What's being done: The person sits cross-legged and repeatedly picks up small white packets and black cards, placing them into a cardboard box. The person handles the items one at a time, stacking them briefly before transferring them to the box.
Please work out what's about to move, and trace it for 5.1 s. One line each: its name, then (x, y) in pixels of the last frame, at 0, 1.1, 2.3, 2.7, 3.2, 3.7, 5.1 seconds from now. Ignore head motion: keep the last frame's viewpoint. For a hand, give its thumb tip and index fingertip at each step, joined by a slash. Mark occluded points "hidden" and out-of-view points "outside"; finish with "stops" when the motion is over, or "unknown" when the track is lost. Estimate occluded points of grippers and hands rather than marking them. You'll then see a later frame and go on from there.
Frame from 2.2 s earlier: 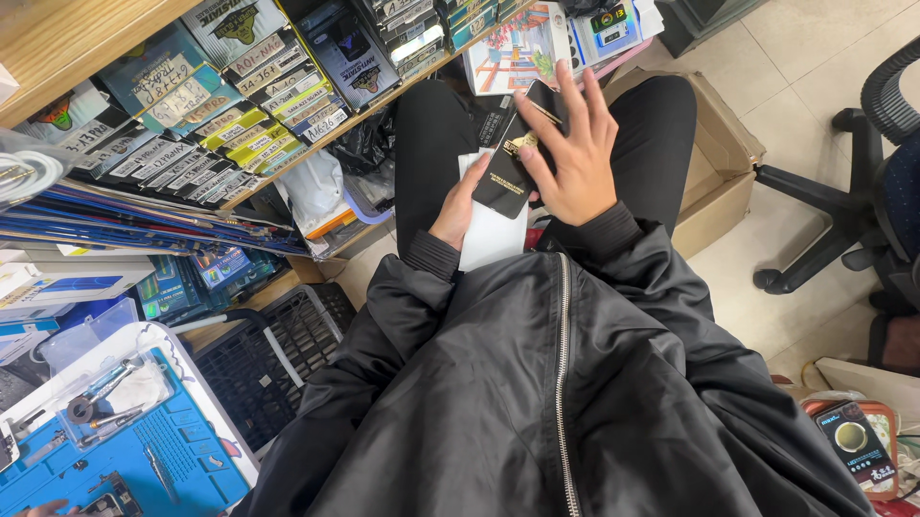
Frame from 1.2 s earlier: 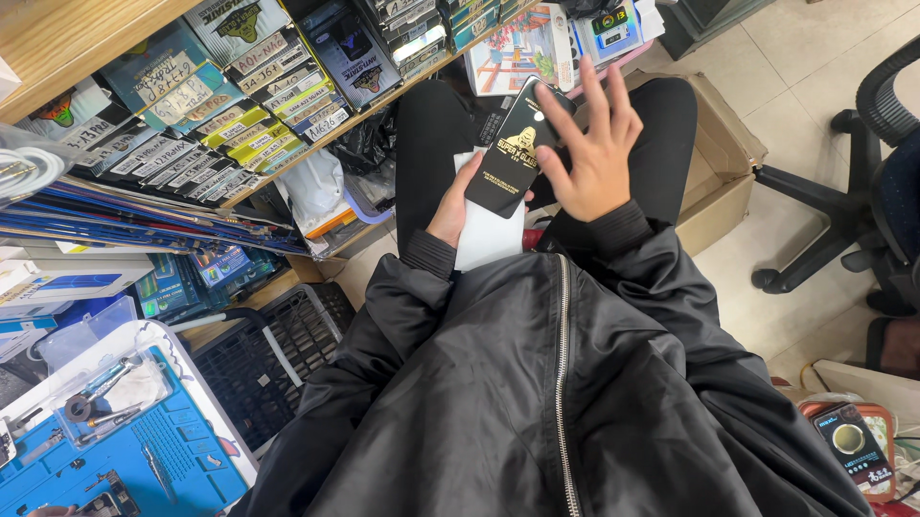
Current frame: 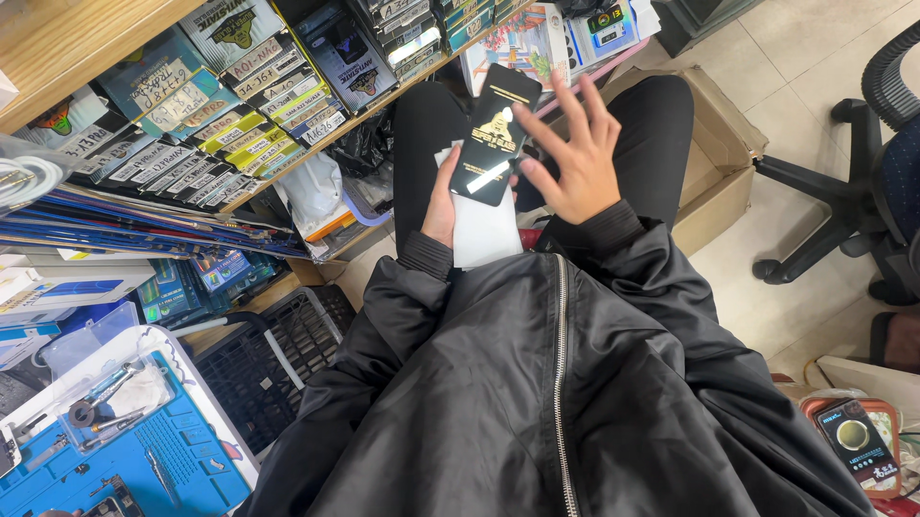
black screen protector with gold logo: (494, 134) (479, 124) (469, 122) (500, 136) (487, 130) (472, 124) (584, 111)
stack of white packets: (477, 214) (471, 212) (466, 207) (476, 216) (474, 215) (467, 210) (486, 197)
left hand: (457, 146)/(506, 154) (452, 146)/(507, 147) (462, 142)/(506, 146) (461, 145)/(512, 157) (450, 142)/(503, 148) (469, 148)/(515, 141) (502, 177)/(520, 163)
right hand: (522, 160)/(514, 107) (476, 214)/(461, 168) (471, 231)/(450, 183) (528, 163)/(516, 108) (495, 194)/(479, 145) (473, 220)/(455, 175) (648, 82)/(642, 77)

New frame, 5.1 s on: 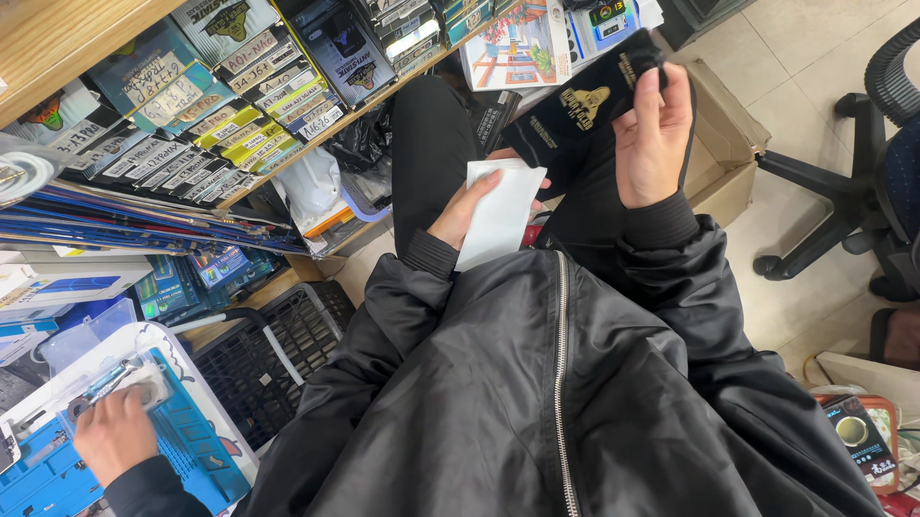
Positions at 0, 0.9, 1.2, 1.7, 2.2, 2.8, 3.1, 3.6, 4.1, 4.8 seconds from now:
black screen protector with gold logo: (584, 106) (593, 95) (582, 104) (574, 112) (588, 106) (594, 101) (598, 95) (575, 113) (564, 130) (530, 143)
stack of white packets: (484, 194) (485, 187) (479, 182) (476, 181) (490, 195) (475, 185) (475, 186) (476, 183) (476, 183) (468, 171)
left hand: (500, 174)/(519, 159) (514, 182)/(513, 150) (510, 180)/(503, 138) (505, 179)/(496, 136) (521, 209)/(534, 171) (509, 183)/(501, 148) (514, 183)/(504, 148) (514, 183)/(504, 148) (513, 182)/(505, 147) (498, 167)/(491, 138)
right hand: (648, 76)/(643, 71) (657, 71)/(648, 67) (645, 73)/(636, 76) (629, 79)/(619, 77) (644, 75)/(635, 77) (653, 70)/(645, 72) (664, 67)/(658, 69) (627, 78)/(627, 78) (606, 86)/(611, 89) (548, 126)/(549, 94)

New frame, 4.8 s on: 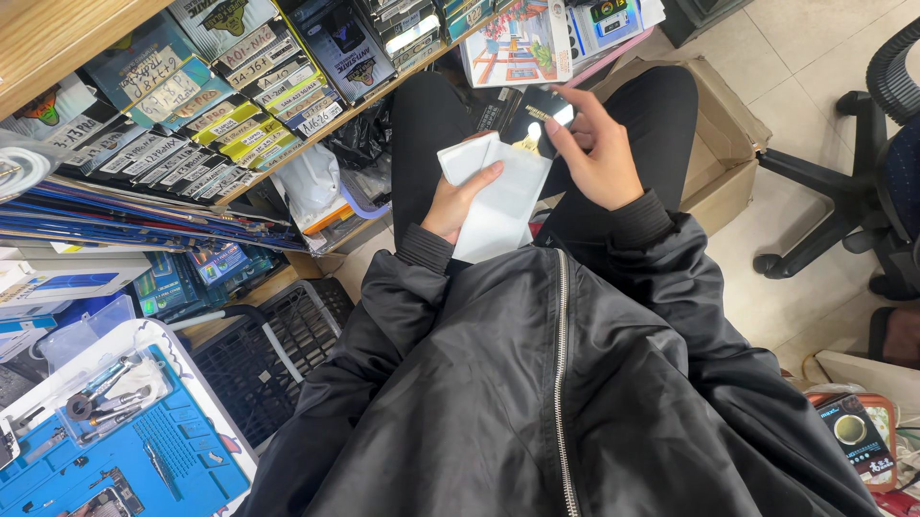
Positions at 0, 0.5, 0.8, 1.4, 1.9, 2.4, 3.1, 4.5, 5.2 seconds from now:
black screen protector with gold logo: (532, 141) (499, 197) (526, 184) hidden hidden hidden hidden hidden hidden
white paper sleeve: (502, 204) (499, 198) (526, 184) (756, 94) (656, 226) (648, 198) hidden hidden hidden
stack of white packets: (469, 169) (462, 164) (480, 201) (501, 185) (505, 192) (519, 174) (516, 205) (487, 200) (493, 205)
left hand: (500, 165)/(493, 135) (505, 148)/(488, 132) (525, 185)/(504, 139) (512, 164)/(508, 145) (513, 176)/(510, 163) (520, 153)/(524, 157) (524, 187)/(528, 179) (491, 153)/(519, 169) (497, 164)/(521, 172)
right hand: (550, 124)/(552, 92) (517, 171)/(515, 149) (538, 139)/(541, 133) (812, 69)/(799, 53) (653, 222)/(663, 222) (655, 214)/(661, 217) (720, 18)/(707, 29) (523, 138)/(524, 129) (541, 131)/(537, 136)

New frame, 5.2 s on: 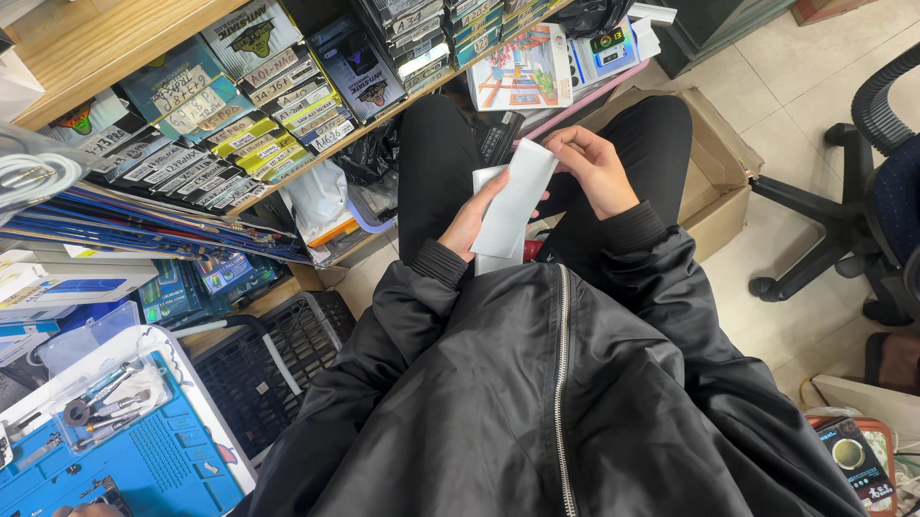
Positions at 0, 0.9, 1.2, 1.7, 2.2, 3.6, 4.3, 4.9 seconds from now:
stack of white packets: (505, 211) (510, 213) (510, 214) (509, 212) (502, 214) (512, 215) (502, 228) (501, 231)
black screen protector with gold logo: hidden (552, 144) (553, 140) (546, 146) (542, 144) (542, 142) (528, 162) (525, 167)
left hand: (511, 171)/(532, 181) (517, 178)/(542, 188) (515, 177)/(540, 187) (513, 177)/(540, 188) (519, 187)/(527, 186) (505, 175)/(550, 193) (492, 163)/(538, 183) (496, 165)/(543, 187)
right hand: (551, 144)/(547, 148) (558, 137)/(560, 148) (567, 132)/(569, 145) (552, 142)/(554, 154) (543, 152)/(546, 122) (573, 122)/(570, 118) (576, 118)/(574, 114) (566, 125)/(563, 95)

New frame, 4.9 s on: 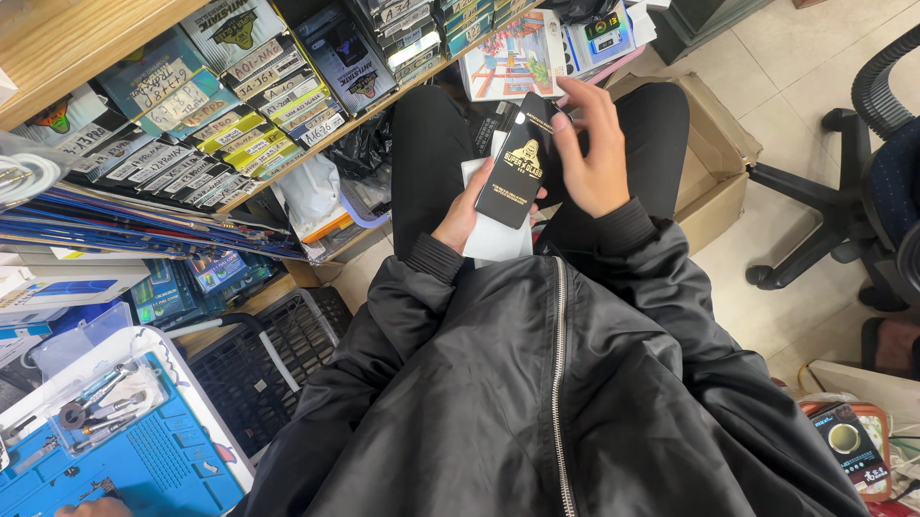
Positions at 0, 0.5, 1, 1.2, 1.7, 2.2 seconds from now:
stack of white packets: (496, 225) (496, 223) (479, 210) (486, 220) (487, 221) (470, 205)
black screen protector with gold logo: (519, 159) (508, 151) (468, 132) (495, 143) (498, 143) (456, 127)
left hand: (490, 158)/(537, 179) (481, 155)/(525, 158) (440, 151)/(494, 146) (468, 148)/(513, 139) (462, 150)/(512, 157) (428, 139)/(478, 137)
right hand: (560, 116)/(557, 85) (508, 165)/(498, 118) (479, 216)/(459, 185) (503, 182)/(486, 141) (520, 165)/(500, 129) (481, 216)/(467, 187)

